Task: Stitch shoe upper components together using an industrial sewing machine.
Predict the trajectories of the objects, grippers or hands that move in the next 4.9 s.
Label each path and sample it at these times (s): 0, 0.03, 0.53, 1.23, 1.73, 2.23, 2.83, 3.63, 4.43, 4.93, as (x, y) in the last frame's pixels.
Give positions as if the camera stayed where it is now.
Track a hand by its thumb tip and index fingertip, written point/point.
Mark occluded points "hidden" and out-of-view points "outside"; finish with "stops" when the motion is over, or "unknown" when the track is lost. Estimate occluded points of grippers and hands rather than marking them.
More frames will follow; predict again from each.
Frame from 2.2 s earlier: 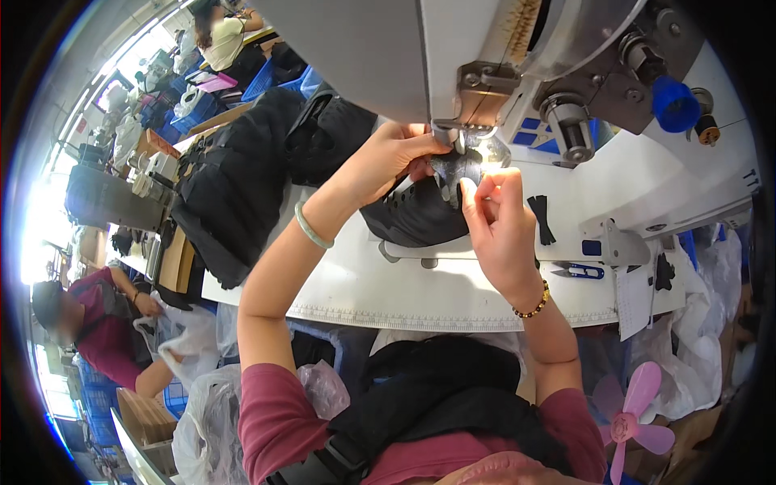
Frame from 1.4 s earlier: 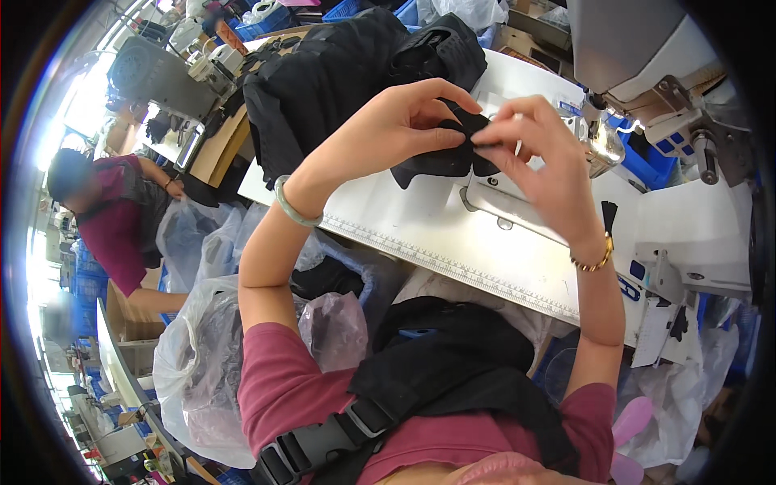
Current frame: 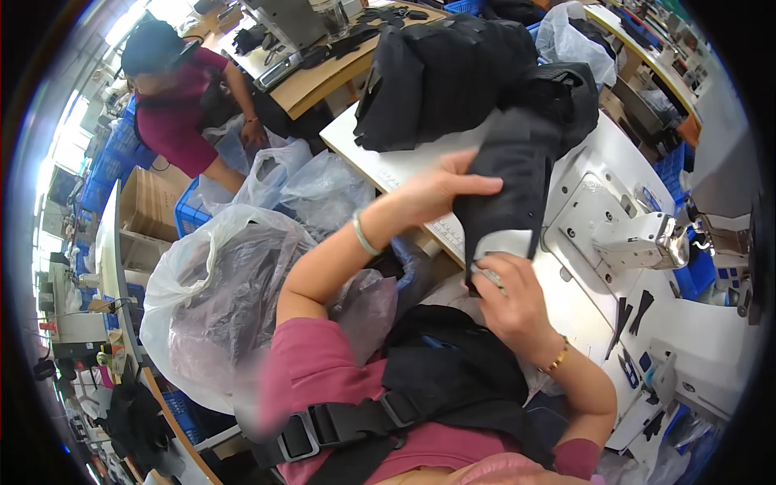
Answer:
black shoe upper: (507, 188) (502, 173) (372, 114) (409, 91) stops
black shoe upper: (560, 97) (560, 97) (560, 97) (560, 97) (564, 107) (572, 59) (621, 243) (646, 243) (644, 233) (644, 233)
left hand: (499, 174)/(509, 163) (478, 160)/(488, 142) (345, 91)/(352, 93) (369, 51)/(366, 46) (580, 122)/(568, 94) (585, 79)/(572, 72) (625, 233)/(614, 243) (655, 213)/(655, 216) (619, 248)/(631, 243) (600, 311)/(622, 317)
right hand: (479, 289)/(478, 274) (468, 279)/(465, 259) (342, 177)/(346, 164) (368, 169)/(370, 152) (497, 256)/(498, 251) (569, 257)/(576, 244) (619, 270)/(605, 270) (651, 254)/(640, 246) (623, 329)/(626, 326) (616, 328)/(614, 327)

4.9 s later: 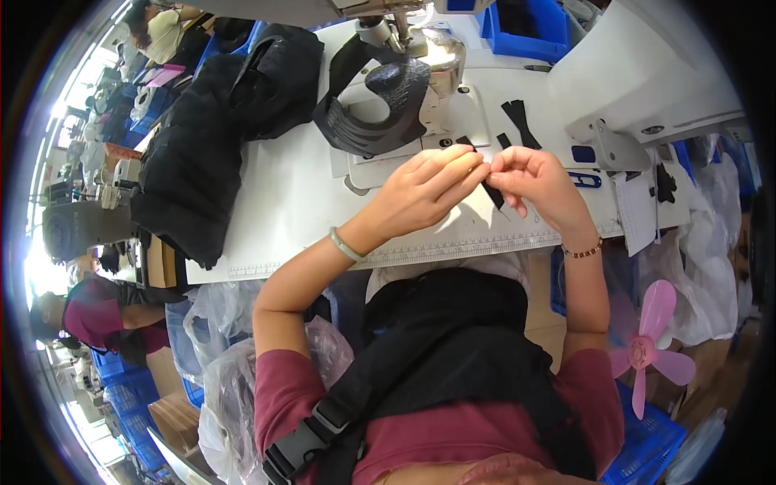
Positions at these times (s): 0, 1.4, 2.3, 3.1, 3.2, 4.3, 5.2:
black shoe upper: (373, 103) (373, 103) (373, 103) (380, 111) (377, 111) (374, 113) (366, 124)
short black webbing strip: (485, 182) (459, 166) (444, 146) (397, 67) (395, 67) (399, 69) (388, 68)
left hand: (457, 184)/(479, 167) (447, 164)/(454, 156) (433, 150)/(428, 151) (377, 67)/(382, 84) (379, 68)/(383, 84) (390, 66)/(384, 76) (384, 57)/(388, 63)
right hand: (493, 177)/(493, 177) (465, 161)/(475, 147) (457, 164)/(460, 130) (426, 105)/(426, 80) (426, 106)/(422, 78) (419, 107)/(415, 80) (403, 112)/(422, 104)

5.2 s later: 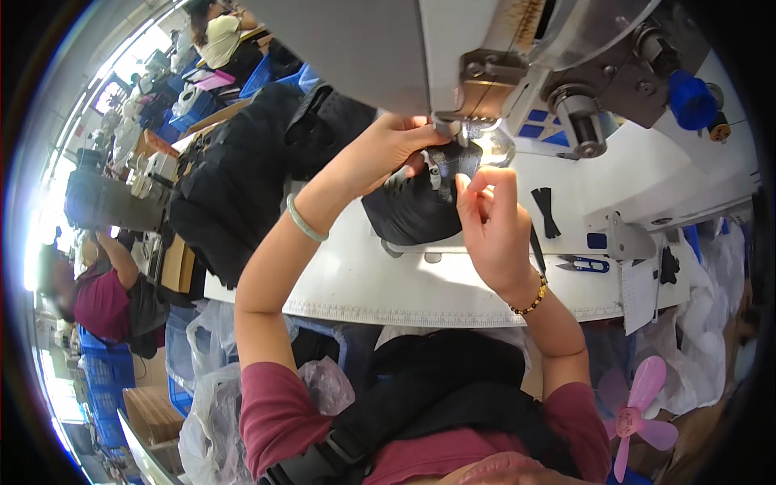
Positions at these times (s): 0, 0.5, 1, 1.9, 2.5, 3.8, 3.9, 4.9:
black shoe upper: (422, 200) (334, 221) (328, 228) (289, 259) (221, 258) (214, 235) stops
black shoe upper: (327, 127) (327, 127) (327, 127) (327, 127) (327, 127) (339, 118) (343, 118) (433, 185)
left hand: (445, 138)/(446, 143) (334, 226)/(338, 183) (333, 211)/(331, 184) (276, 260)/(283, 238) (193, 259)/(197, 260) (358, 116)/(337, 103) (351, 110)/(335, 100) (426, 144)/(436, 151)
right hand: (453, 194)/(472, 191) (370, 228)/(354, 177) (387, 258)/(365, 253) (337, 331)/(322, 321) (245, 307)/(237, 293) (398, 268)/(389, 262) (401, 263)/(391, 257) (460, 195)/(445, 205)

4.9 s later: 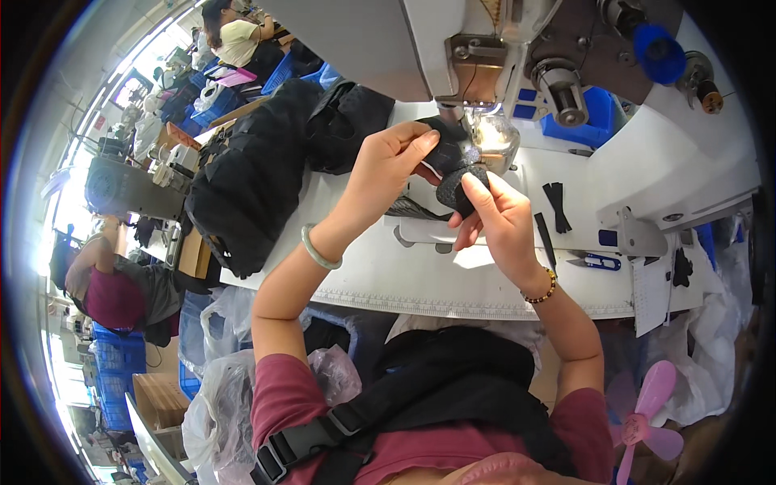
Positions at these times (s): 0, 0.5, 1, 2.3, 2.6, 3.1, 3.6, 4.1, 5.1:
black shoe upper: (443, 176) (457, 170) (460, 171) (436, 166) (436, 166) (436, 166) (436, 166) (436, 166) (450, 174)
short black webbing strip: (544, 239) (544, 239) hidden (502, 253) (502, 249) (493, 241) (488, 240) (488, 233) (467, 147)
left hand: (435, 135)/(445, 143) (452, 123)/(455, 136) (455, 123)/(459, 124) (497, 240)/(495, 242) (482, 242)/(498, 236) (488, 242)/(495, 228) (484, 234)/(488, 227) (477, 234)/(476, 233) (450, 142)/(451, 153)
right hand: (467, 183)/(454, 194) (473, 170)/(457, 172) (491, 181)/(480, 179) (516, 262)/(516, 261) (511, 262)/(508, 258) (504, 241)/(507, 236) (496, 232)/(506, 232) (494, 252)/(497, 224) (478, 182)/(484, 167)

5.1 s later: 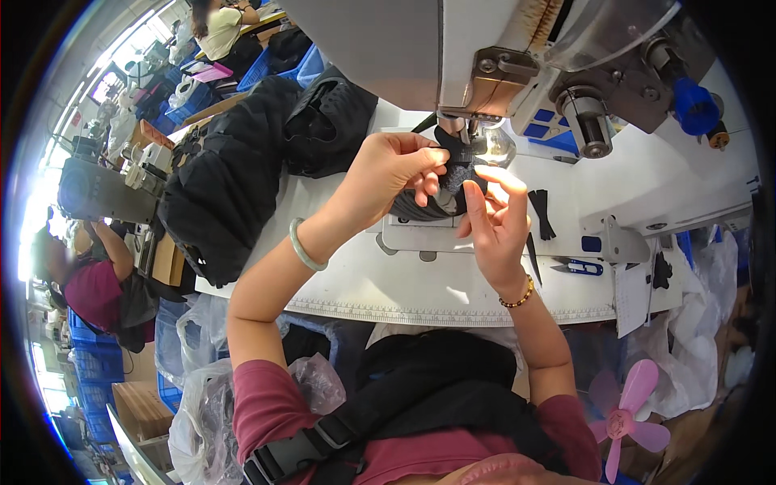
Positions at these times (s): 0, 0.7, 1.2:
right hand: (469, 192)/(476, 177) (469, 176)/(477, 148) (469, 179)/(471, 157)

